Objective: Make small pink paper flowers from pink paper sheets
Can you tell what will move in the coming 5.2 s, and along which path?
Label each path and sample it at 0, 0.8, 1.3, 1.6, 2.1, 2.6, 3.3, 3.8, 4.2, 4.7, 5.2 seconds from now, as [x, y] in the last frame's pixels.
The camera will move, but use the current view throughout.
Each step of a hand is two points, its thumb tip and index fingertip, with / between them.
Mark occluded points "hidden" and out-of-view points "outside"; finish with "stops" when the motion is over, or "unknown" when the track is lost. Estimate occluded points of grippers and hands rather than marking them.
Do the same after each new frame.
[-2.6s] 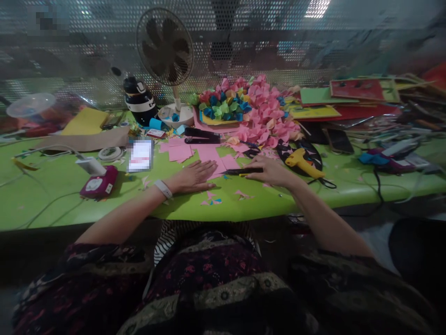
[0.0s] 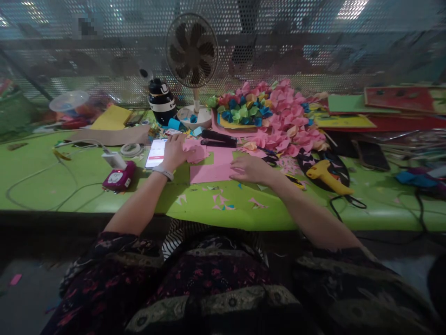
pink paper strip: [211, 172] [215, 172] [217, 170] [216, 167] [221, 158] [223, 160] stops
left hand: [194, 152]/[190, 143] [213, 155]/[207, 155] [211, 154]/[210, 155] [212, 151]/[211, 156] [215, 162]/[196, 131] [220, 160]/[218, 147] [222, 160]/[213, 167] stops
right hand: [230, 177]/[230, 174] [233, 169]/[232, 171] [228, 169]/[230, 168] [230, 165]/[224, 166] [226, 164]/[231, 164] [227, 159]/[236, 160] [231, 154]/[236, 160] stops

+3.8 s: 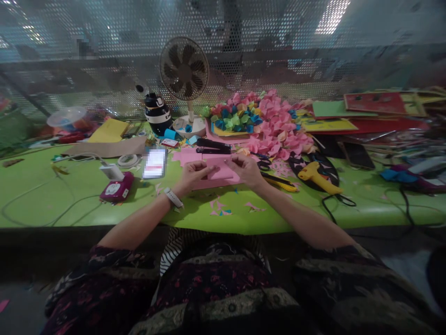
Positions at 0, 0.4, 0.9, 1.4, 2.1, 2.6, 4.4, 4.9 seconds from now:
left hand: [216, 167]/[210, 174] [216, 167]/[211, 174] [216, 168]/[210, 174] [217, 168]/[211, 173] [216, 168]/[214, 171] [213, 163]/[210, 165] [211, 174]/[206, 162] [216, 176]/[213, 166]
right hand: [225, 161]/[232, 167] [224, 162]/[231, 167] [224, 162]/[230, 166] [224, 162]/[230, 167] [217, 172]/[224, 174] [215, 173]/[226, 179] [229, 174]/[230, 175] [223, 168]/[230, 171]

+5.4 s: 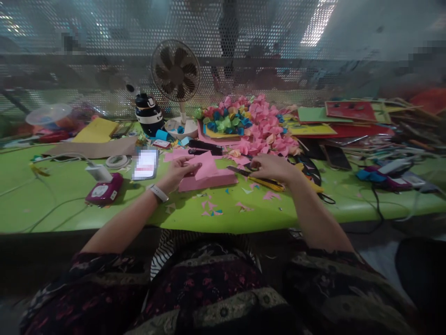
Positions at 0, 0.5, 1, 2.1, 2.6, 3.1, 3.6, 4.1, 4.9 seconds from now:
black-handled knife: [251, 174] [247, 163] [239, 167] [239, 167] [237, 169] [233, 173] [231, 179] [232, 183] [234, 180]
pink paper strip: [204, 167] [202, 166] [203, 166] [202, 166] [202, 166] [205, 174] [202, 175] [200, 176] [198, 177]
left hand: [201, 165]/[197, 160] [198, 164]/[195, 161] [198, 164]/[196, 161] [199, 165]/[197, 162] [199, 165]/[196, 161] [203, 174]/[201, 164] [205, 202]/[212, 180] unknown
right hand: [250, 175]/[253, 172] [250, 173]/[248, 166] [248, 176]/[244, 167] [247, 176]/[244, 168] [246, 176]/[242, 169] [238, 178]/[233, 175] [237, 183]/[232, 179] stops

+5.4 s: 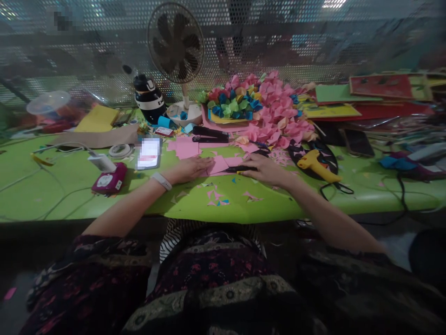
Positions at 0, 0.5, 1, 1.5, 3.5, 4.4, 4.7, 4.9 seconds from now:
black-handled knife: [236, 168] [232, 172] [252, 167] [241, 163] [269, 160] stops
pink paper strip: [217, 165] [217, 165] [219, 165] [217, 163] [179, 145] stops
pink paper strip: [226, 167] [226, 167] [226, 167] [226, 167] [203, 153] [201, 144] [204, 146] [206, 145]
left hand: [205, 169]/[217, 163] [206, 169]/[218, 164] [208, 170]/[216, 163] [215, 177]/[217, 162] [204, 146]/[205, 156] [211, 160]/[213, 153] [213, 160]/[214, 155] [212, 159]/[213, 151]
right hand: [242, 173]/[236, 169] [238, 175]/[231, 172] [257, 172]/[250, 169] [247, 169]/[241, 165] [216, 163]/[215, 165] [210, 161]/[213, 154] [217, 149]/[220, 147] [217, 149]/[221, 155]

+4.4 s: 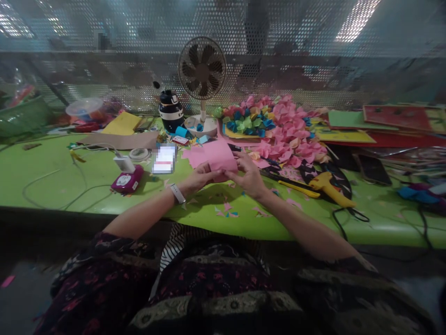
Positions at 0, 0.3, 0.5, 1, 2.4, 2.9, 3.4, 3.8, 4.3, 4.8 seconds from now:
left hand: [225, 171]/[227, 165] [227, 171]/[227, 167] [226, 170]/[227, 162] [224, 166]/[224, 164] [223, 166]/[222, 169] [223, 165]/[221, 167] [223, 165]/[221, 166] [226, 171]/[222, 164] [222, 165]/[210, 164] [221, 163]/[210, 164]
right hand: [223, 172]/[226, 166] [231, 162]/[233, 160] [231, 161]/[234, 167] [232, 160]/[236, 167] [233, 160]/[237, 168] [235, 160]/[238, 168] [228, 166]/[234, 172] [229, 166]/[234, 173] [225, 173]/[225, 164] [223, 173]/[225, 168]

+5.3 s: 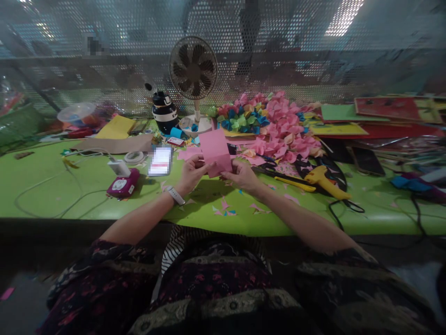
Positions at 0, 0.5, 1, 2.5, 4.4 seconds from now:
pink paper strip: [215, 153] [216, 153] [216, 152] [215, 157] [220, 170]
left hand: [216, 163]/[207, 162] [215, 163]/[209, 161] [216, 164]/[212, 162] [220, 176]/[215, 161] [215, 172]/[206, 163]
right hand: [218, 175]/[220, 168] [218, 175]/[219, 168] [218, 174]/[218, 171] [218, 173]/[221, 166] [285, 182]/[278, 173]

